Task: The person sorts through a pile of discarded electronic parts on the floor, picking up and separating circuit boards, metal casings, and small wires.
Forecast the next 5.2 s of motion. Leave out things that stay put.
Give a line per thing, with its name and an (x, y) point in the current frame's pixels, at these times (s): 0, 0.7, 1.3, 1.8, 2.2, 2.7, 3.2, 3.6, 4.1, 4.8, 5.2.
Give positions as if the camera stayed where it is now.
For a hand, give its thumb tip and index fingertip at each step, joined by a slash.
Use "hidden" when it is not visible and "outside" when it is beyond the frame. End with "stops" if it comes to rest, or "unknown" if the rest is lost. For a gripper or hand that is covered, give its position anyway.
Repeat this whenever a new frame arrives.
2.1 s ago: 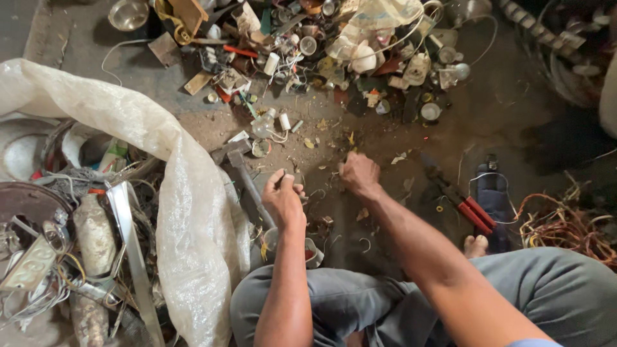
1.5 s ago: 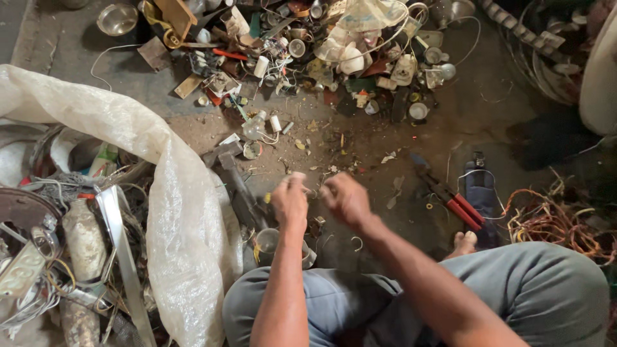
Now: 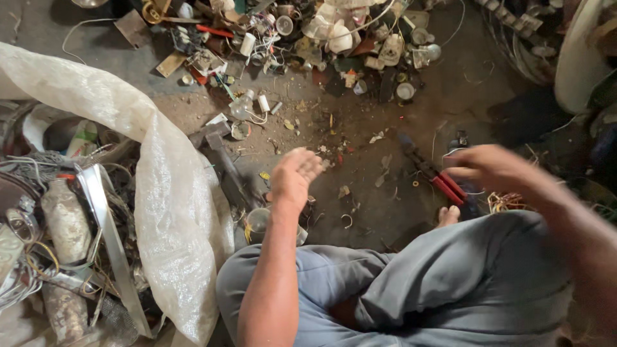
small white plastic part: hidden (327, 165) (327, 165) (327, 165) (324, 151) (326, 160) (328, 170) (343, 176) hidden hidden hidden
left hand: (300, 153)/(307, 148) (295, 154)/(297, 154) (291, 155)/(293, 154) (290, 156)/(291, 155) (276, 155)/(278, 153) (266, 153)/(265, 149) (305, 162)/(308, 161) (334, 180)/(337, 178) (326, 166)/(321, 166) (314, 158)/(312, 160) (294, 152)/(302, 156)
right hand: (448, 174)/(448, 167) (417, 206)/(418, 205) (404, 185)/(404, 181) (334, 226)/(335, 212) (318, 183)/(318, 167) (325, 167)/(315, 158) (334, 170)/(332, 170) (350, 173)/(353, 169) (402, 159)/(398, 151) (340, 116)/(340, 107) (320, 155)/(316, 151)

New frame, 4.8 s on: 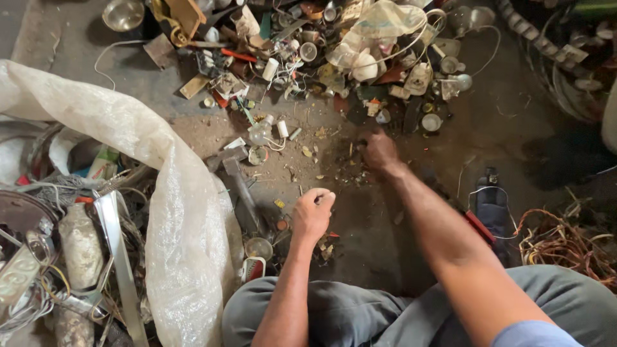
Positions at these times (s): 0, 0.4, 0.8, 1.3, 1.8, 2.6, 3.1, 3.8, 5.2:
left hand: (330, 195)/(328, 196) (310, 187)/(317, 190) (321, 188)/(330, 195) (337, 208)/(343, 208) (290, 185)/(292, 182) (289, 187)/(291, 185) (284, 187)/(287, 186) (284, 190)/(292, 196) (237, 202)/(238, 198)
right hand: (360, 147)/(360, 138) (336, 193)/(332, 188) (343, 174)/(335, 189) (351, 197)/(342, 201) (406, 142)/(410, 142) (433, 152)/(435, 143) (350, 151)/(354, 149) (320, 171)/(323, 163) (235, 174)/(214, 142)

